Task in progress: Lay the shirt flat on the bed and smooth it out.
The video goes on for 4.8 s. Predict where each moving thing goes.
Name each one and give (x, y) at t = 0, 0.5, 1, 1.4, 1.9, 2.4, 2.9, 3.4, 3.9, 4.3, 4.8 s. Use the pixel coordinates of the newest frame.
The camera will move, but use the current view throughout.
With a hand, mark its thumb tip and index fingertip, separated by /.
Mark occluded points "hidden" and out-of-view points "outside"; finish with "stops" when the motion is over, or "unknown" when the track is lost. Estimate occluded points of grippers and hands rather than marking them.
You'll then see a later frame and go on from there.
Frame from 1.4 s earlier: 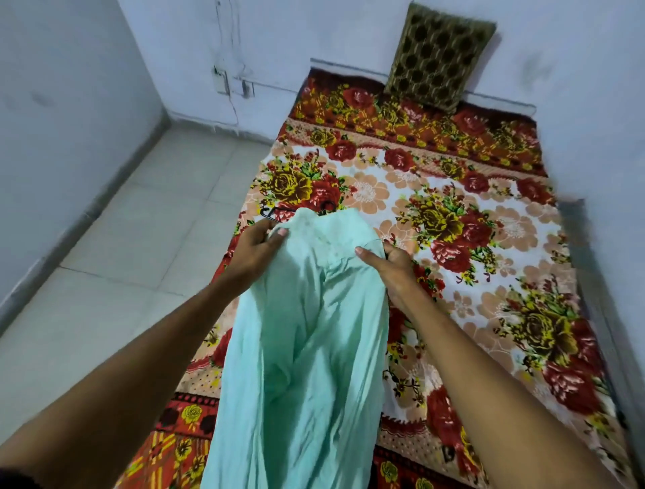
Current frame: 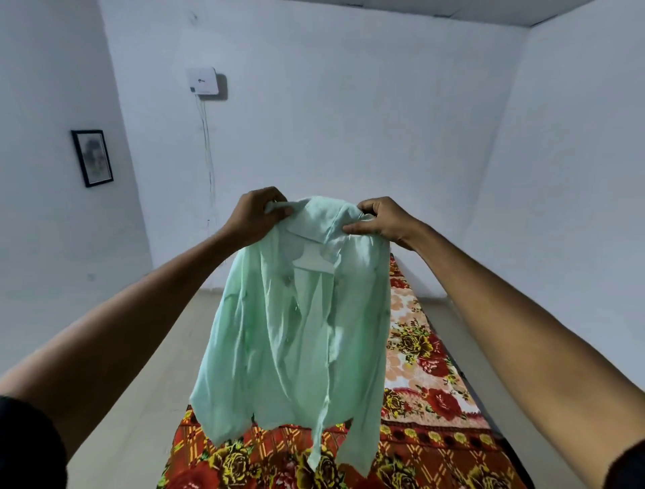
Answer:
mint green shirt: (307, 328) (331, 371) (318, 381) (293, 393) (292, 366) (305, 345) (302, 355) (298, 367) (295, 369) (292, 368) (296, 378)
left hand: (290, 210)/(283, 210) (293, 243)/(290, 247) (271, 265)/(267, 268) (253, 272)/(245, 282) (268, 259)/(266, 265) (289, 274)/(288, 277) (287, 301)/(285, 303) (285, 330)/(276, 328) (271, 338)/(264, 341) (255, 343)/(252, 344) (247, 372)/(239, 375)
right hand: (345, 231)/(348, 223) (354, 277)/(355, 264) (341, 285)/(343, 280) (326, 294)/(330, 290) (314, 272)/(322, 271) (316, 279)/(322, 281) (310, 305)/(315, 307) (294, 338)/(287, 331) (292, 337)/(285, 330) (265, 356)/(260, 352) (264, 365)/(260, 355)

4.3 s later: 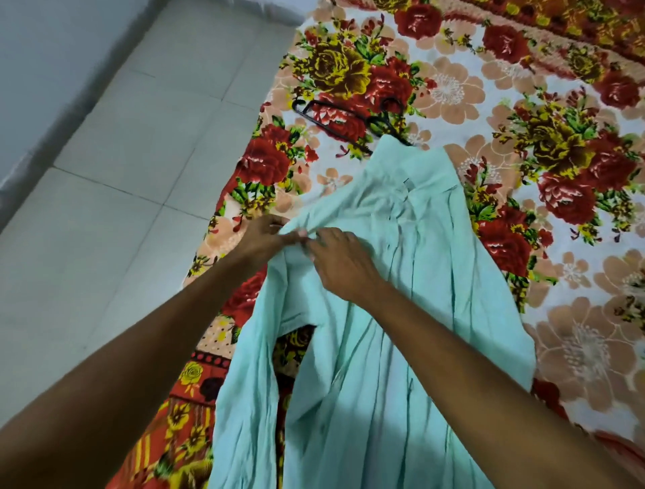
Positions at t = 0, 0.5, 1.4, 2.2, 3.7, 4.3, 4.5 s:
mint green shirt: (378, 328) (381, 355) (401, 355) (394, 328) (409, 330) (427, 354) (415, 347)
left hand: (303, 232)/(294, 232) (270, 307)/(255, 298) (312, 297)/(283, 259) (448, 273)/(453, 240) (560, 484)/(521, 441) outside/(544, 484) (535, 483)/(524, 477)
right hand: (321, 262)/(314, 245) (317, 278)/(312, 249) (365, 270)/(371, 247) (512, 269)/(511, 268) (586, 448)/(575, 444) outside outside

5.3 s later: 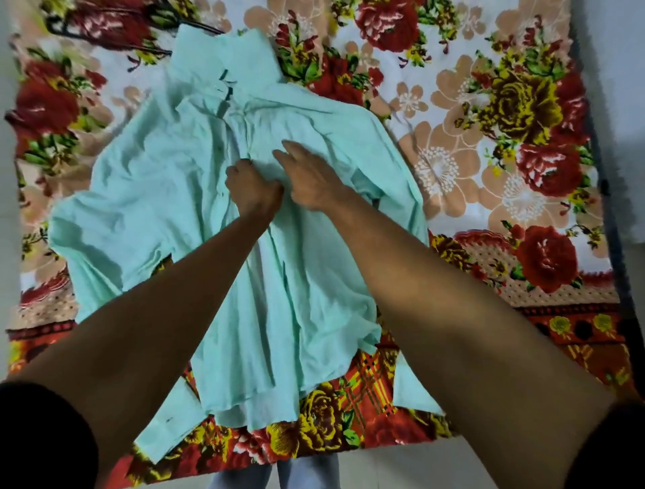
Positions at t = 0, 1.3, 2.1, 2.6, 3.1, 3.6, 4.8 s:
mint green shirt: (264, 242) (266, 228) (267, 226) (267, 220) stops
left hand: (276, 183)/(251, 169) (316, 358)/(313, 351) (195, 209)/(202, 186) (186, 240)/(201, 197) (193, 254)/(187, 212) (217, 322)/(200, 279) (225, 301)/(219, 270)
right hand: (292, 179)/(278, 148) (300, 289)/(300, 246) (205, 205)/(231, 189) (197, 227)/(213, 232) (199, 294)/(205, 294) (217, 347)/(225, 333) (233, 297)/(238, 269)

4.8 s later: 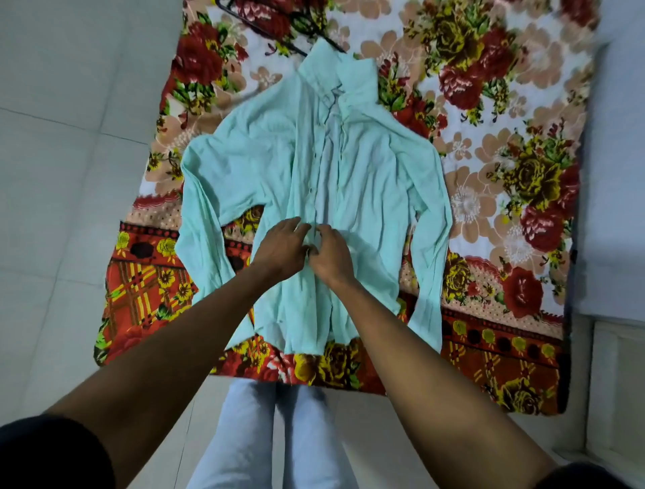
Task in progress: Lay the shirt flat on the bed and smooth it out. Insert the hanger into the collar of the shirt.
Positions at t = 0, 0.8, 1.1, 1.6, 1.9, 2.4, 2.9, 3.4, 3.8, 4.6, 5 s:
mint green shirt: (322, 202) (328, 195) (328, 195) (328, 195) (328, 195) (325, 205) (329, 196) (329, 195) (327, 194) (330, 193) (337, 196)
black plastic hanger: (290, 25) (290, 25) (286, 22) outside outside (370, 84) (390, 109) (359, 92) (356, 89) (348, 74) (350, 76)
left hand: (306, 248)/(304, 225) (306, 83)/(293, 55) (305, 87)/(292, 60) (306, 85)/(294, 54) (307, 85)/(297, 53) (331, 104)/(330, 99) (323, 57)/(321, 64) (347, 110)/(356, 77) (345, 118)/(356, 66) (337, 100)/(347, 49) (339, 102)/(349, 51)
right hand: (312, 247)/(317, 228) (301, 40)/(314, 21) (282, 40)/(304, 7) (287, 5)/outside (319, 15)/outside (364, 109)/(384, 64) (374, 133)/(396, 92) (345, 113)/(360, 76) (347, 112)/(361, 73) (372, 97)/(368, 106) (418, 90)/(416, 93)

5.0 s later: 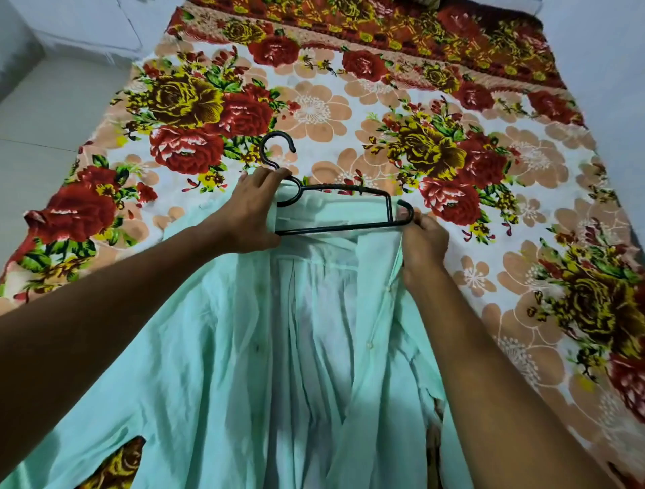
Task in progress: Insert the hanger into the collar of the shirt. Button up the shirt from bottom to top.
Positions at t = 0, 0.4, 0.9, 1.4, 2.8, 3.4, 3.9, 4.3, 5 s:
mint green shirt: (297, 373) (301, 383) (297, 382) (287, 389) (278, 416) (276, 425) (276, 422) (278, 421) (279, 409)
black plastic hanger: (294, 204) (296, 218) (293, 214) (286, 218) stops
left hand: (280, 240)/(286, 175) (275, 255)/(285, 190) (269, 247)/(282, 186) (269, 266)/(266, 218) outside outside outside outside outside
right hand: (394, 211)/(393, 214) (390, 189)/(392, 190) (355, 181)/(362, 179) (319, 254)/(305, 236) outside outside outside outside outside

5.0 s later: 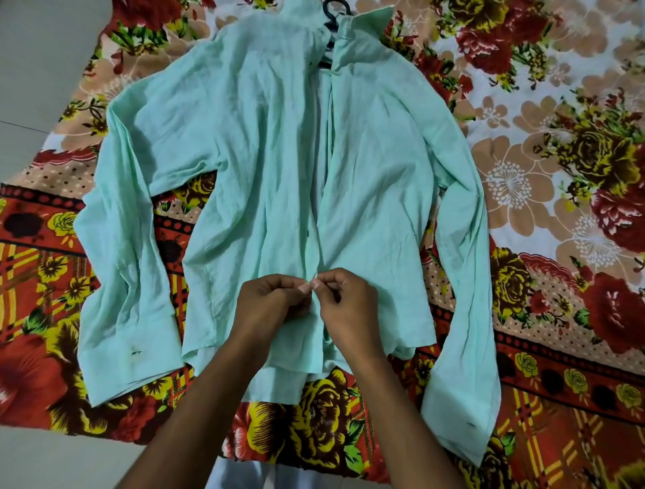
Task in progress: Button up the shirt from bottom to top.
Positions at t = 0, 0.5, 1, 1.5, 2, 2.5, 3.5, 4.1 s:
left hand: (304, 290)/(308, 292) (312, 238)/(300, 236) (300, 229)/(303, 240) (306, 235)/(315, 236) (307, 237)/(307, 237) (303, 238)/(305, 240) (291, 195)/(298, 198) (298, 188)/(307, 189)
right hand: (314, 282)/(316, 282) (325, 242)/(318, 235) (317, 230)/(315, 227) (316, 232)/(317, 231) (314, 231)/(314, 231) (318, 237)/(320, 239) (322, 191)/(319, 194) (318, 185)/(314, 185)

